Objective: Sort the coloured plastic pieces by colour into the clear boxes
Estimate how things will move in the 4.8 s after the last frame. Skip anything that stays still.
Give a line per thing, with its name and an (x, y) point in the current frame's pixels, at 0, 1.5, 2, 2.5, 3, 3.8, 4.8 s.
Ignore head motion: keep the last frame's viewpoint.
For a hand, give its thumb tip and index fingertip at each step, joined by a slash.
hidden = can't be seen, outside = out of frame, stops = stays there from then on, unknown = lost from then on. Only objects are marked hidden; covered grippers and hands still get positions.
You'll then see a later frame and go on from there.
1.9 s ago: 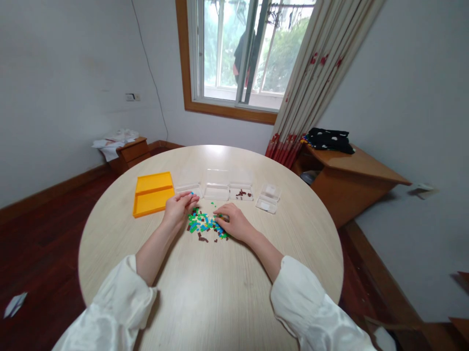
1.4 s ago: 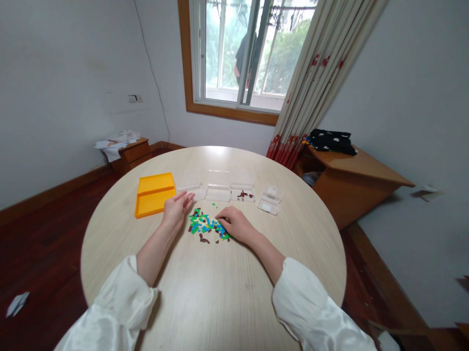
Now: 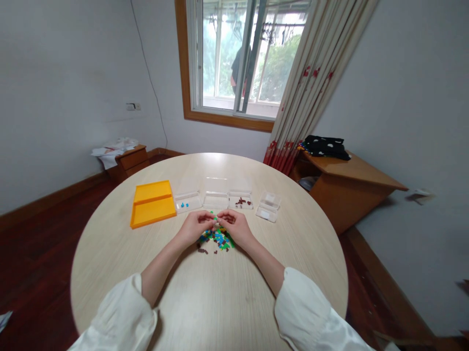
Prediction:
small green plastic piece: (216, 218) hidden hidden hidden (182, 203) hidden (157, 214)
left hand: (219, 222)/(217, 220) (203, 208)/(200, 208) (207, 212)/(202, 211) (206, 214)/(203, 211) (181, 201)/(183, 203) (152, 198)/(153, 200) (216, 221)/(216, 228)
right hand: (216, 219)/(216, 218) (224, 222)/(219, 224) (226, 220)/(219, 216) (224, 218)/(217, 211) (222, 217)/(216, 213) (219, 221)/(215, 217) (215, 222)/(210, 205)

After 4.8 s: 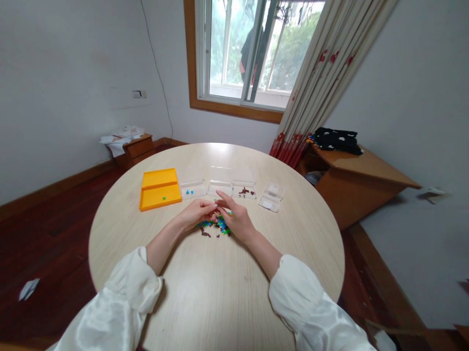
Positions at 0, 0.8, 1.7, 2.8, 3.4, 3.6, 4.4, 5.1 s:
tiny green plastic piece: (218, 208) (156, 190) (147, 205) stops
left hand: (220, 206)/(219, 214) (161, 186)/(159, 187) (212, 199)/(209, 203) (218, 205)/(218, 204) (212, 198)/(210, 196) (212, 199)/(209, 197) (218, 204)/(212, 203) (219, 208)/(217, 204)
right hand: (218, 208)/(214, 191) (214, 212)/(210, 205) (225, 210)/(218, 211) (220, 207)/(216, 200) (221, 217)/(221, 219) (220, 215)/(220, 217) (221, 206)/(219, 207) (218, 207)/(217, 207)

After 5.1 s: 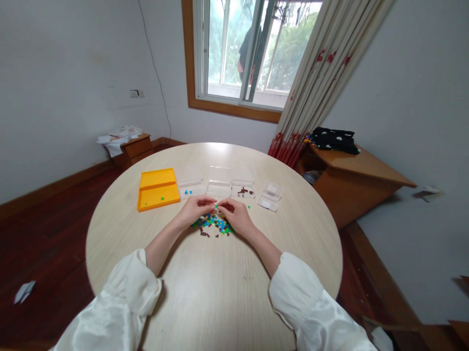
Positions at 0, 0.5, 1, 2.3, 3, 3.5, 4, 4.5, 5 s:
green plastic brick: (217, 205) (208, 197) (169, 187) (149, 198) stops
small green plastic piece: (249, 206) (248, 202) hidden (220, 208) (155, 185) hidden hidden hidden hidden
left hand: (218, 208)/(216, 203) (210, 195)/(208, 196) (165, 182)/(167, 184) (223, 211)/(219, 213) (155, 186)/(154, 184) (157, 186)/(153, 183) (171, 185)/(169, 181) (179, 185)/(179, 182) (190, 187)/(190, 186)
right hand: (218, 207)/(216, 207) (248, 200)/(245, 201) (251, 208)/(248, 209) (222, 210)/(218, 210) (230, 213)/(224, 216) (229, 214)/(224, 217) (228, 214)/(222, 215) (229, 213)/(226, 216) (232, 213)/(226, 213)

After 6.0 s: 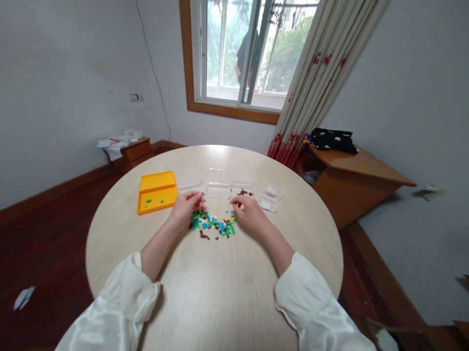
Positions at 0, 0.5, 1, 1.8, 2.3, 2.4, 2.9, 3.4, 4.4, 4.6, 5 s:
small green plastic piece: (203, 194) (159, 188) (153, 192) (143, 198) stops
small green plastic piece: hidden hidden hidden hidden hidden hidden (222, 206) (221, 208) (197, 194) (198, 193) (193, 191)
left hand: (203, 194)/(201, 197) (162, 189)/(160, 187) (155, 189)/(156, 189) (162, 190)/(162, 189) (166, 188)/(167, 189) (169, 187)/(169, 189) (219, 211)/(220, 206) (219, 213)/(221, 214) (198, 193)/(198, 196) (199, 192)/(198, 195) (194, 193)/(193, 192)
right hand: (235, 206)/(229, 205) (235, 215)/(228, 216) (235, 214)/(229, 216) (237, 215)/(231, 216) (235, 209)/(232, 213) (234, 208)/(233, 211) (224, 206)/(223, 210) (221, 210)/(220, 216) (227, 212)/(222, 213) (225, 216)/(221, 217) (225, 220)/(221, 221)

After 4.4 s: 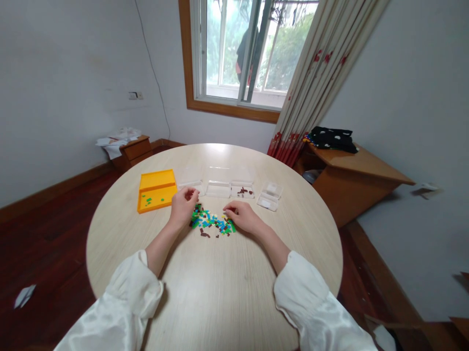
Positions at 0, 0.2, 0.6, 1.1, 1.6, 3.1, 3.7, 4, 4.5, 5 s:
small green plastic piece: (197, 192) (198, 191) (193, 190) (171, 183) (160, 183) hidden (167, 199) stops
small blue plastic piece: hidden hidden hidden hidden hidden (222, 209) (220, 207) (219, 209) (187, 190) (185, 191)
left hand: (198, 191)/(199, 194) (199, 191)/(198, 193) (194, 191)/(193, 191) (172, 184)/(173, 183) (160, 185)/(163, 183) (173, 189)/(178, 185) (214, 209)/(217, 205) (218, 211)/(219, 212) (187, 192)/(188, 192) (184, 192)/(186, 193)
right hand: (227, 211)/(222, 212) (225, 214)/(221, 215) (225, 218)/(221, 219) (224, 216)/(220, 218) (219, 222)/(216, 223) (224, 209)/(220, 210) (221, 209)/(220, 208) (220, 210)/(218, 209) (219, 217)/(214, 220) (220, 218)/(218, 221)

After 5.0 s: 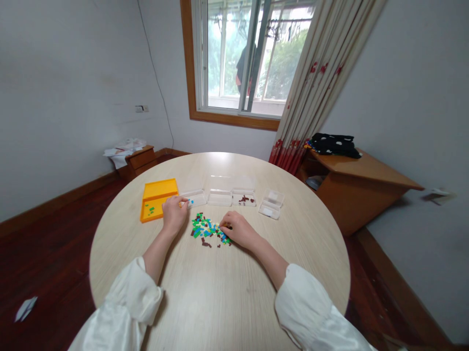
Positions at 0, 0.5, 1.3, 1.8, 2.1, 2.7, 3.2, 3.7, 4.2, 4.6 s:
small blue plastic piece: hidden (220, 228) (219, 221) (211, 211) (194, 200) hidden hidden (191, 204) stops
left hand: (187, 202)/(188, 202) (186, 204)/(188, 203) (217, 222)/(218, 222) (210, 211)/(210, 213) (193, 202)/(194, 203) (189, 204)/(191, 203) (208, 214)/(208, 216) (214, 229)/(216, 230) stops

